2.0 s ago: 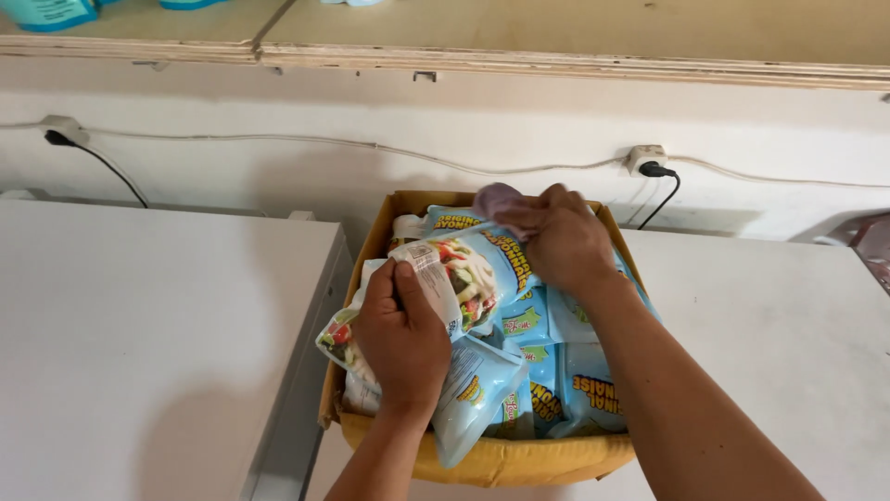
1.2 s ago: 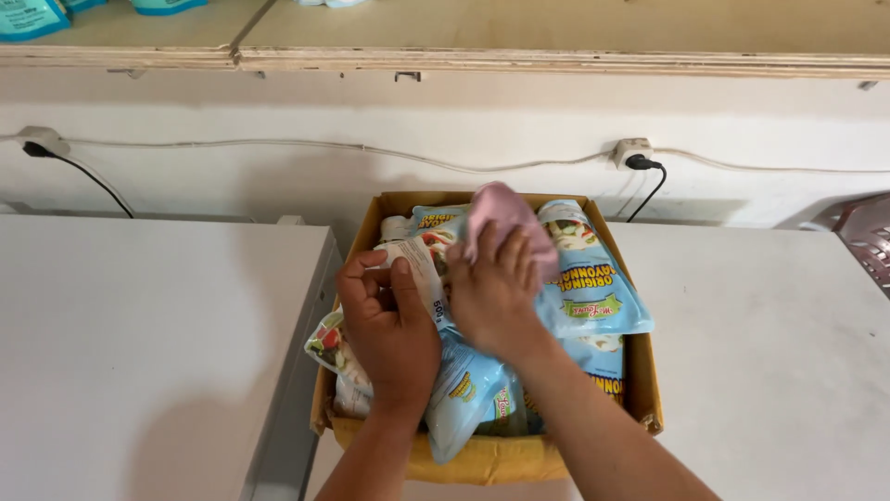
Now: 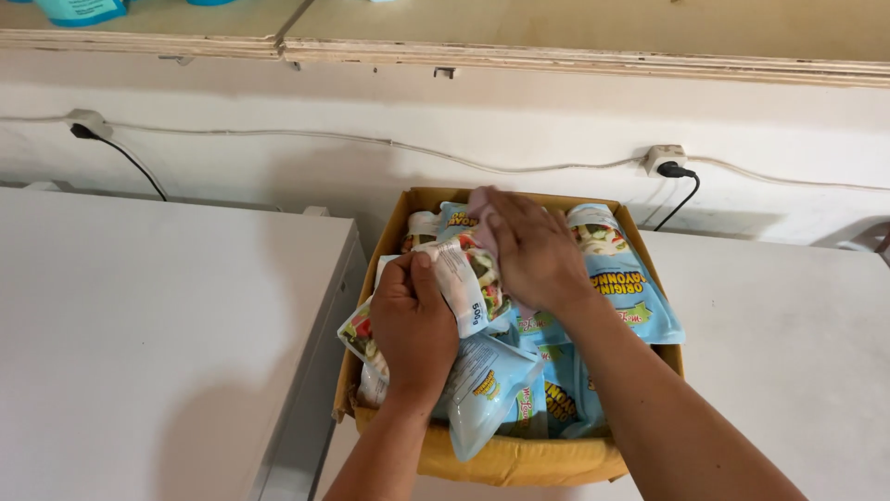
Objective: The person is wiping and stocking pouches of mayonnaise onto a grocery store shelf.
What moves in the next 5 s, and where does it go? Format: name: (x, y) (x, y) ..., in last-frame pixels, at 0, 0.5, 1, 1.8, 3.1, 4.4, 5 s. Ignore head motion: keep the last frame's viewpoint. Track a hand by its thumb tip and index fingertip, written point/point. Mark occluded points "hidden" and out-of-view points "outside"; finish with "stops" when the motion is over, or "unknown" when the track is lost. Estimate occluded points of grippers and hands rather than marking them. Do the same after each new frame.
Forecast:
pink cleaning cloth: (484, 216) (547, 214) (547, 227) (486, 253) (707, 191) (533, 217) (480, 219)
light blue mayonnaise pouch: (473, 278) (480, 276) (478, 273) (523, 258) (574, 236) (479, 270) (466, 277)
left hand: (423, 260)/(437, 268) (416, 259)/(428, 272) (430, 258)/(429, 263) (448, 253)/(442, 250) (530, 212)/(518, 214) (414, 241)/(434, 253) (409, 239)/(423, 254)
right hand: (496, 221)/(493, 190) (535, 230)/(535, 204) (502, 242)/(525, 213) (452, 299)/(421, 260) (687, 215)/(732, 174) (530, 245)/(536, 204) (495, 285)/(482, 214)

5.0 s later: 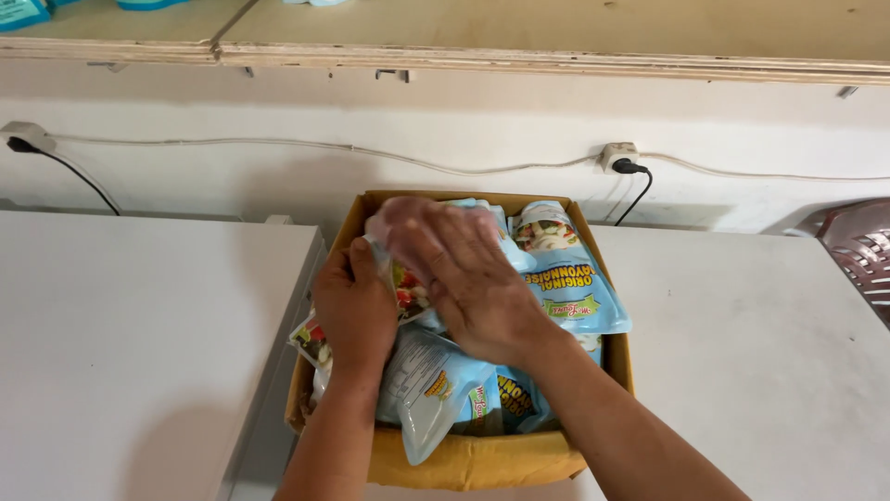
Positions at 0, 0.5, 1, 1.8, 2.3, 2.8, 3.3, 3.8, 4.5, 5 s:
pink cleaning cloth: (424, 217) (456, 218) (493, 238) hidden hidden hidden hidden hidden outside (497, 2)
light blue mayonnaise pouch: (417, 276) (426, 265) (430, 263) (497, 246) (475, 239) (462, 166) (484, 51) outside outside outside
left hand: (356, 240)/(374, 254) (369, 241)/(381, 267) (370, 241)/(377, 258) (439, 266)/(404, 243) (460, 265)/(464, 235) (424, 170)/(434, 140) (436, 60)/(443, 14) outside outside outside
right hand: (443, 283)/(425, 212) (427, 264)/(407, 229) (525, 223)/(507, 222) (521, 194)/(469, 200) (427, 106)/(418, 118) outside outside outside outside outside

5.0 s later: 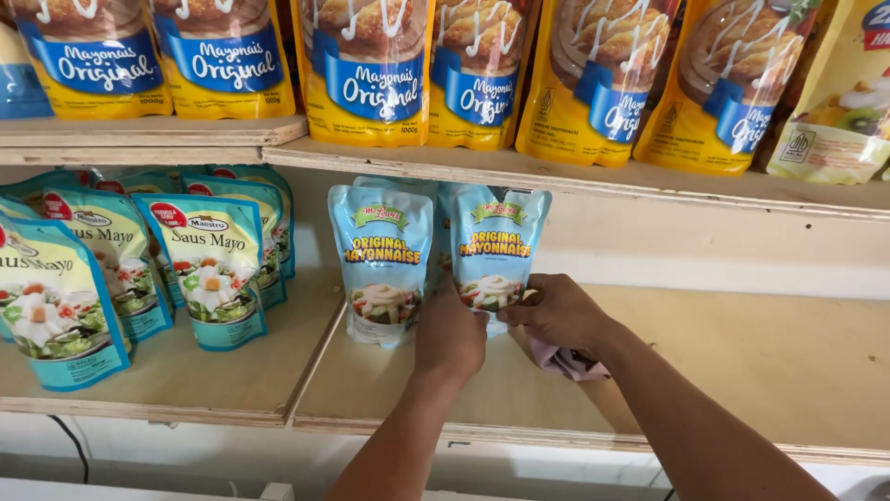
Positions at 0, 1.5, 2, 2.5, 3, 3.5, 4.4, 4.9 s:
pink cleaning cloth: (567, 358) (555, 356) outside outside outside outside outside outside
light blue mayonnaise pouch: (494, 257) (474, 247) (459, 250) stops
left hand: (487, 318)/(459, 282) (507, 325)/(446, 284) (523, 468)/(502, 500) outside outside outside outside outside
right hand: (503, 318)/(500, 301) (502, 310)/(521, 279) (571, 421)/(556, 400) outside outside outside outside outside

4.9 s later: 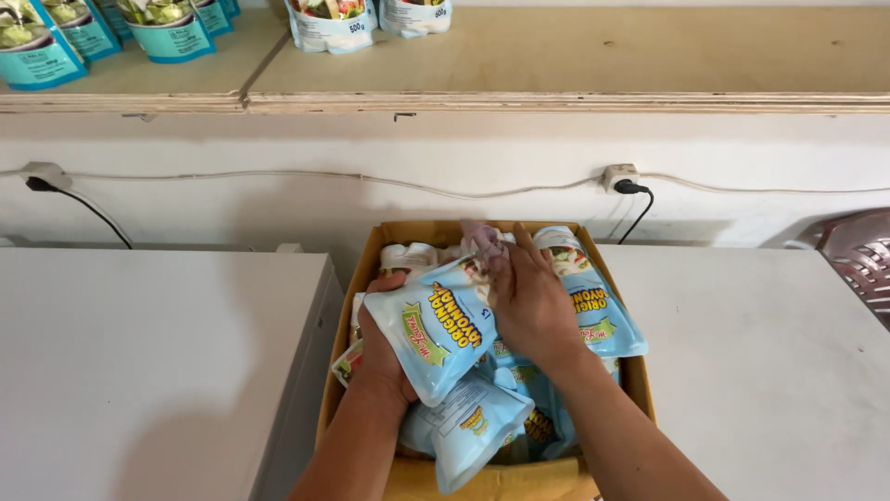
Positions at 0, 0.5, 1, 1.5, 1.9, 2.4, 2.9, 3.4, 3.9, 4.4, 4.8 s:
pink cleaning cloth: (483, 244) (501, 256) (464, 234) (473, 229) (517, 203) (439, 274) (498, 275) (535, 231) (548, 233) (519, 213) (488, 191)
light blue mayonnaise pouch: (441, 317) (432, 299) (487, 310) (456, 289) (460, 280) (454, 297) (465, 304) (467, 306) (482, 300) (498, 285) (446, 273)
left hand: (378, 266)/(432, 261) (373, 285)/(427, 263) (439, 231)/(423, 219) (399, 265)/(380, 285) (398, 264)/(408, 282) (411, 270)/(403, 275) (422, 303)/(432, 307) (414, 291)/(407, 313) (442, 277)/(416, 282) (420, 237)/(431, 254) (425, 235)/(455, 245)
right hand: (484, 265)/(478, 244) (489, 248)/(480, 251) (467, 268)/(458, 232) (473, 241)/(487, 238) (513, 196)/(527, 172) (457, 260)/(456, 235) (504, 266)/(524, 232) (495, 264)/(501, 237) (505, 267)/(517, 235) (523, 241)/(496, 233) (466, 232)/(460, 193)

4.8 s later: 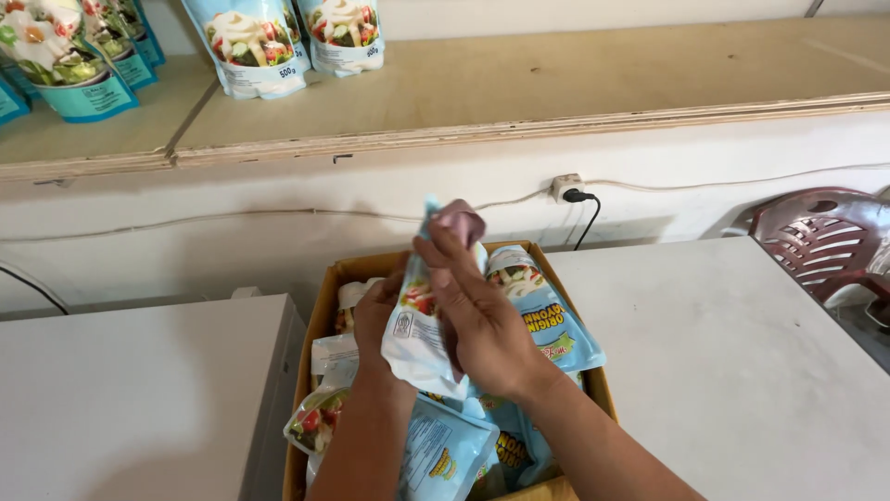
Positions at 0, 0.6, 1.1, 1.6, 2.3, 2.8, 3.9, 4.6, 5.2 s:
pink cleaning cloth: (460, 230) (472, 222) (477, 247) (463, 284) (452, 293) (484, 269) (520, 367) (452, 315) (429, 249)
light blue mayonnaise pouch: (426, 306) (441, 333) (437, 342) (435, 329) (436, 335) (435, 305) (435, 315) (450, 321) (423, 319)
left hand: (402, 270)/(432, 278) (400, 271)/(458, 261) (410, 268)/(445, 259) (378, 281)/(413, 244) (392, 274)/(454, 268) (414, 285)/(450, 280) (422, 280)/(454, 284) (437, 289)/(470, 284) (397, 269)/(451, 251)
right hand: (442, 273)/(433, 231) (419, 270)/(456, 221) (404, 288)/(434, 232) (389, 296)/(407, 236) (472, 291)/(459, 296) (495, 260)/(492, 238) (492, 340)/(475, 314) (465, 243)/(508, 165) (408, 313)/(391, 255)

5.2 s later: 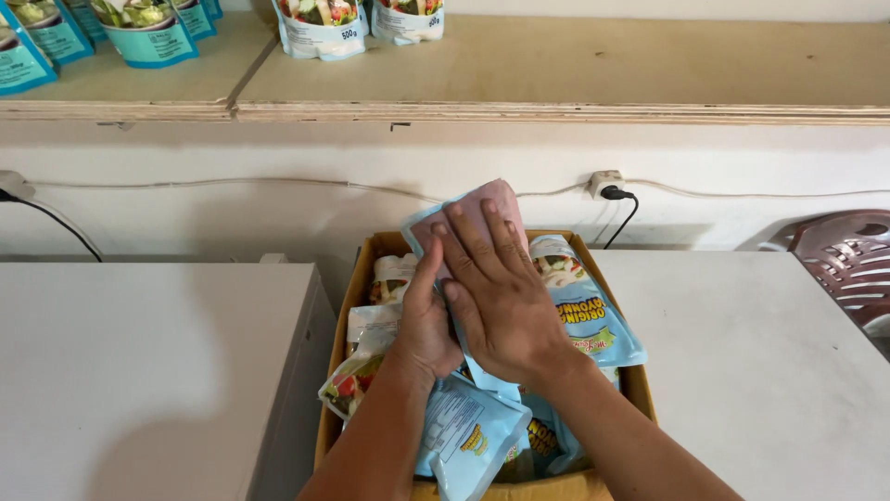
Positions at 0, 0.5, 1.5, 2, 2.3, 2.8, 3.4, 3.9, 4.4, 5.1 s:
pink cleaning cloth: (480, 223) (495, 215) (492, 222) (500, 287) (508, 304) (520, 329) (534, 359) (528, 371) (697, 266) (553, 389)
light blue mayonnaise pouch: (462, 295) (465, 303) (469, 300) (445, 267) (500, 283) (547, 225) (498, 201) (550, 227) (579, 289) (546, 231)
left hand: (442, 242)/(493, 230) (425, 237)/(470, 218) (418, 238)/(482, 228) (388, 239)/(443, 221) (505, 252)/(522, 233) (544, 237)/(533, 160) (551, 209)/(519, 195) (565, 184)/(562, 196) (575, 237)/(591, 258) (600, 264)/(512, 218)
right hand: (453, 285)/(441, 225) (451, 280)/(439, 220) (455, 283)/(449, 230) (459, 326)/(469, 266) (519, 238)/(525, 184) (571, 258)/(524, 242) (591, 285)/(559, 275) (587, 289)/(559, 286) (627, 238)/(643, 164) (548, 298)/(533, 274)

